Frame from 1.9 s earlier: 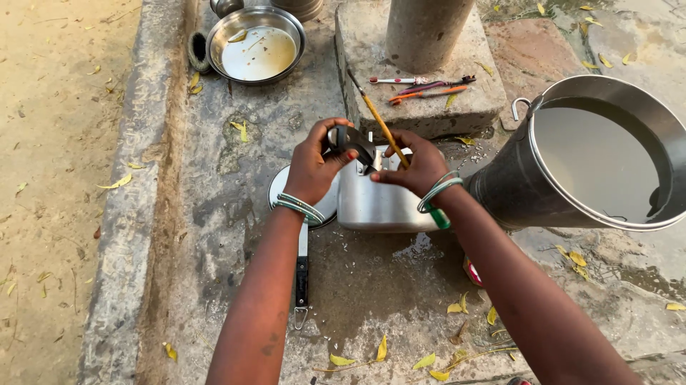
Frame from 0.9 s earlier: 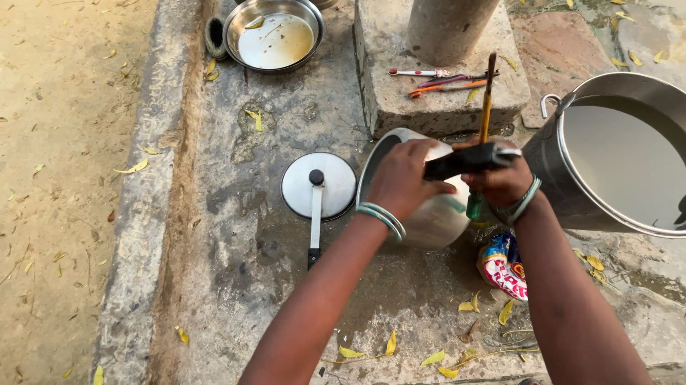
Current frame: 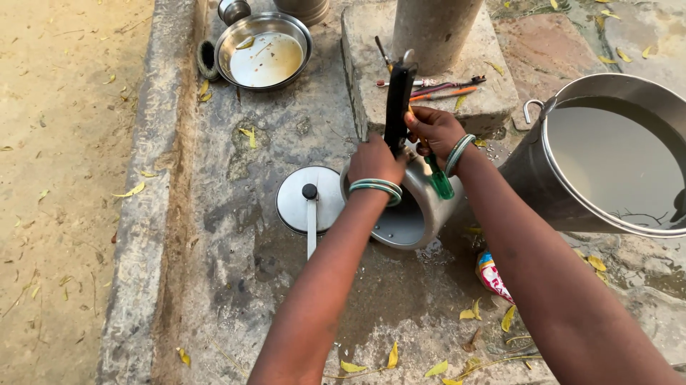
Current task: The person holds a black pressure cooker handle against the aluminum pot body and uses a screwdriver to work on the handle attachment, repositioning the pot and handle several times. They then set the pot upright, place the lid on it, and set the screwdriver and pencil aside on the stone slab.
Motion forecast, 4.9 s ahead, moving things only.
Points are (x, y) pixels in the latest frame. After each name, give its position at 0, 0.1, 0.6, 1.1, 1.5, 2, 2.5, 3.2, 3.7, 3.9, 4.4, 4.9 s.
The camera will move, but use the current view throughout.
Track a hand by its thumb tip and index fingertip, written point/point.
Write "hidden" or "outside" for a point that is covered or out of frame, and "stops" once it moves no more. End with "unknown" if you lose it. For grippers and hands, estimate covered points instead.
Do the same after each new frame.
aluminum pressure cooker with black handle: (407, 203) (407, 203) (399, 197) (401, 186) (399, 185) (399, 185) (396, 187) (399, 187) (408, 189) (409, 189) (405, 186) (418, 193)
screwdriver with yellow shaft and green grip: (414, 123) (412, 123) (412, 132) (458, 137) (451, 130) (450, 116) (459, 105) (485, 91) (481, 96) (471, 101) (510, 94) (467, 131)
left hand: (406, 158)/(376, 142) (399, 147)/(367, 129) (398, 97)/(379, 83) (392, 98)/(371, 81) (379, 109)/(356, 50) (382, 108)/(361, 53) (376, 113)/(364, 55) (374, 114)/(359, 51) (403, 114)/(407, 51) (410, 107)/(402, 46) (391, 72)/(371, 62) (371, 81)/(327, 73)
right hand: (408, 117)/(400, 117) (405, 116)/(397, 117) (410, 118)/(400, 124) (458, 138)/(454, 127) (447, 133)/(447, 118) (450, 120)/(448, 111) (461, 107)/(448, 114) (473, 92)/(466, 85) (453, 85)/(458, 110) (440, 87)/(447, 109) (429, 84)/(420, 84) (386, 107)/(384, 99)

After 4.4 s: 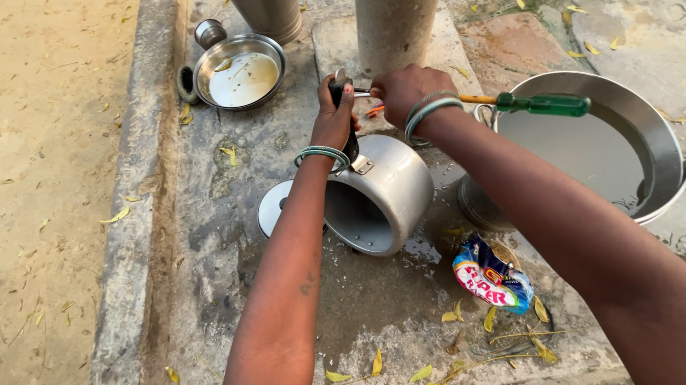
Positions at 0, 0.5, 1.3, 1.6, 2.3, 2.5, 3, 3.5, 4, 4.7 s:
aluminum pressure cooker with black handle: (377, 194) (392, 199) (361, 209) (365, 213) (361, 200) stops
screwdriver with yellow shaft and green grip: (466, 98) (433, 136) (393, 182) (383, 186) (394, 153) (403, 122) (403, 125) (401, 119) (404, 120) (410, 122)
left hand: (351, 85)/(336, 77) (337, 94)/(295, 89) (332, 110)/(302, 98) (332, 120)/(308, 105) (311, 117)/(288, 117) (309, 119)/(289, 113) (318, 122)/(299, 95) (316, 123)/(297, 100) (319, 123)/(303, 99) (321, 123)/(304, 95)
right hand: (388, 95)/(381, 95) (353, 118)/(351, 110) (337, 152)/(350, 149) (353, 169)/(356, 165) (435, 172)/(414, 155) (450, 137)/(430, 125) (455, 129)/(433, 131) (455, 122)/(433, 126) (454, 121)/(436, 124) (452, 122)/(443, 139)

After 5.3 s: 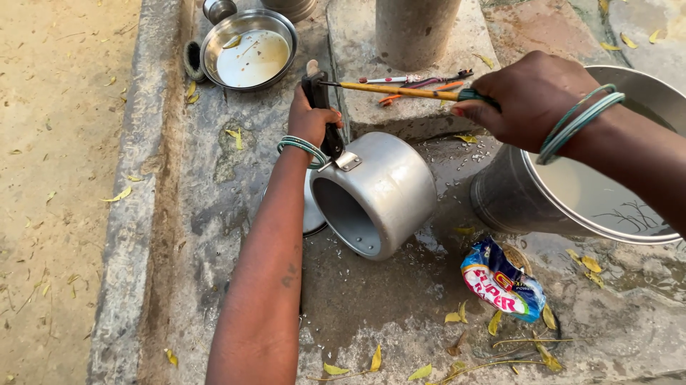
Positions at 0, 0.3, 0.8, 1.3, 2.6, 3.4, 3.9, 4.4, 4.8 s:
screwdriver with yellow shaft and green grip: (429, 94) (418, 96) (406, 118) (415, 72) (426, 131) (430, 134) (428, 134) (432, 136) (440, 122)
left hand: (335, 113)/(319, 82) (325, 119)/(299, 88) (324, 119)/(299, 87) (329, 121)/(291, 83) (338, 119)/(317, 88) (338, 121)/(318, 87) (342, 123)/(319, 87) (345, 122)/(323, 88) (349, 120)/(325, 86)
right hand: (458, 111)/(486, 105) (448, 95)/(444, 78) (440, 119)/(441, 144) (445, 59)/(470, 64) (456, 134)/(449, 150) (456, 137)/(446, 152) (456, 140)/(450, 153) (459, 141)/(450, 155) (465, 128)/(458, 147)

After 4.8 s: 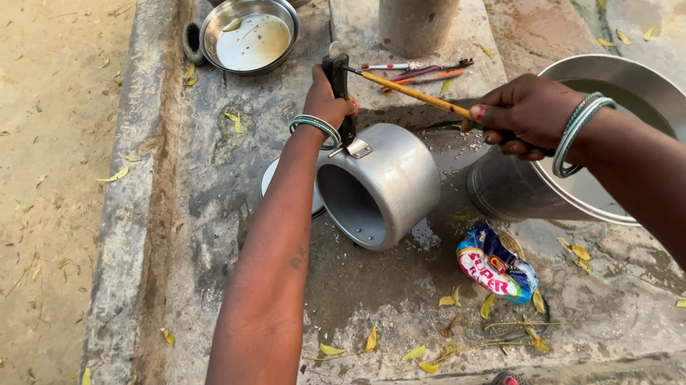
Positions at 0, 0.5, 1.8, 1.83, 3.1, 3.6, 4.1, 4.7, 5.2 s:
screwdriver with yellow shaft and green grip: (445, 106) (436, 95) (432, 111) (433, 109) (428, 124) (425, 111) (439, 123) (451, 109) (450, 124)
left hand: (351, 105)/(328, 70) (343, 107)/(318, 80) (347, 109)/(314, 65) (346, 108)/(313, 64) (347, 110)/(321, 70) (341, 111)/(312, 68) (349, 110)/(327, 75) (353, 112)/(333, 71) (355, 114)/(336, 69)
right hand: (470, 111)/(462, 131) (450, 113)/(454, 99) (461, 138)/(456, 125) (463, 135)/(457, 117) (453, 130)/(432, 124) (436, 132)/(428, 105) (465, 157)/(456, 121) (466, 127)/(466, 105) (486, 127)/(473, 147)

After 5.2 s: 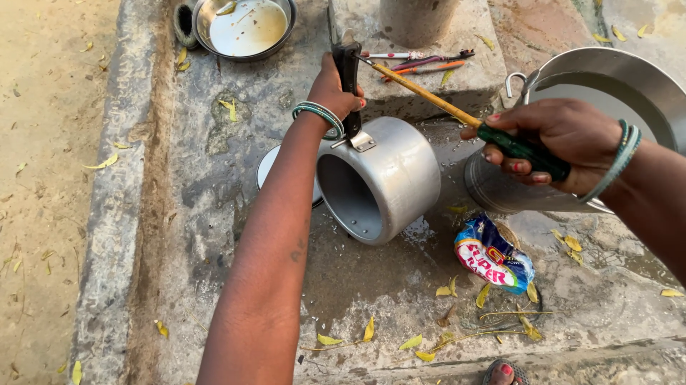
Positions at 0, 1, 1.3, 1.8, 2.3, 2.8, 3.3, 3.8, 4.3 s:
screwdriver with yellow shaft and green grip: (461, 114) (483, 101) (467, 97) (447, 123) (453, 130) (455, 124) (455, 120) (458, 124) (467, 119)
left hand: (359, 103)/(340, 55) (371, 107)/(346, 52) (365, 102)/(344, 50) (360, 103)/(339, 62) (363, 104)/(342, 59) (363, 108)/(344, 68) (364, 109)/(345, 68) (368, 102)/(354, 77) (369, 107)/(354, 68)
right hand: (499, 118)/(484, 139) (522, 112)/(502, 108) (508, 135)/(497, 105) (481, 162)/(468, 129) (476, 163)/(475, 136) (480, 158)/(478, 127) (482, 153)/(483, 126) (484, 152)/(478, 128) (492, 147)/(488, 124)

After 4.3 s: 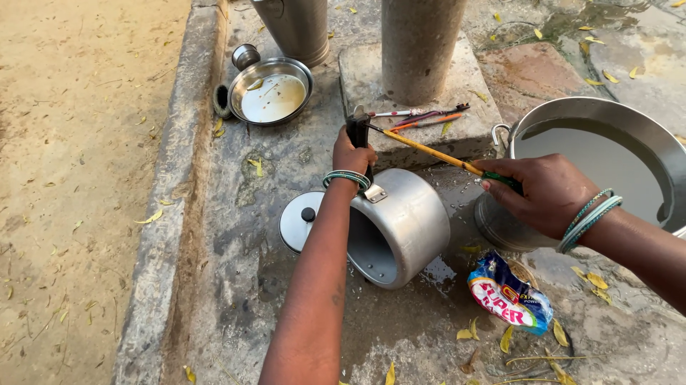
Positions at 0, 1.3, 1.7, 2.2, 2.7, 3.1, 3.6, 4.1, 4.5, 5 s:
aluminum pressure cooker with black handle: (393, 227) (396, 224) (399, 232) (398, 234) (391, 241) stops
screwdriver with yellow shaft and green grip: (458, 163) (454, 175) (478, 170) (484, 173) (460, 171) (457, 185) (460, 191) (446, 187) (444, 182) (451, 157)
left hand: (374, 156)/(360, 124) (366, 119)/(359, 119) (362, 104)/(379, 123) (367, 109)/(374, 143) (343, 119)/(363, 150) (335, 124)/(363, 143) (336, 128)/(363, 145) (331, 135)/(355, 151) stops
right hand: (482, 187)/(477, 167) (494, 183)/(470, 178) (502, 180)/(497, 188) (506, 194)/(497, 175) (510, 195)/(478, 176) (487, 195)/(476, 196) (491, 184)/(473, 199) (464, 200)/(455, 194) (487, 207)/(455, 177) (489, 166)/(463, 149)

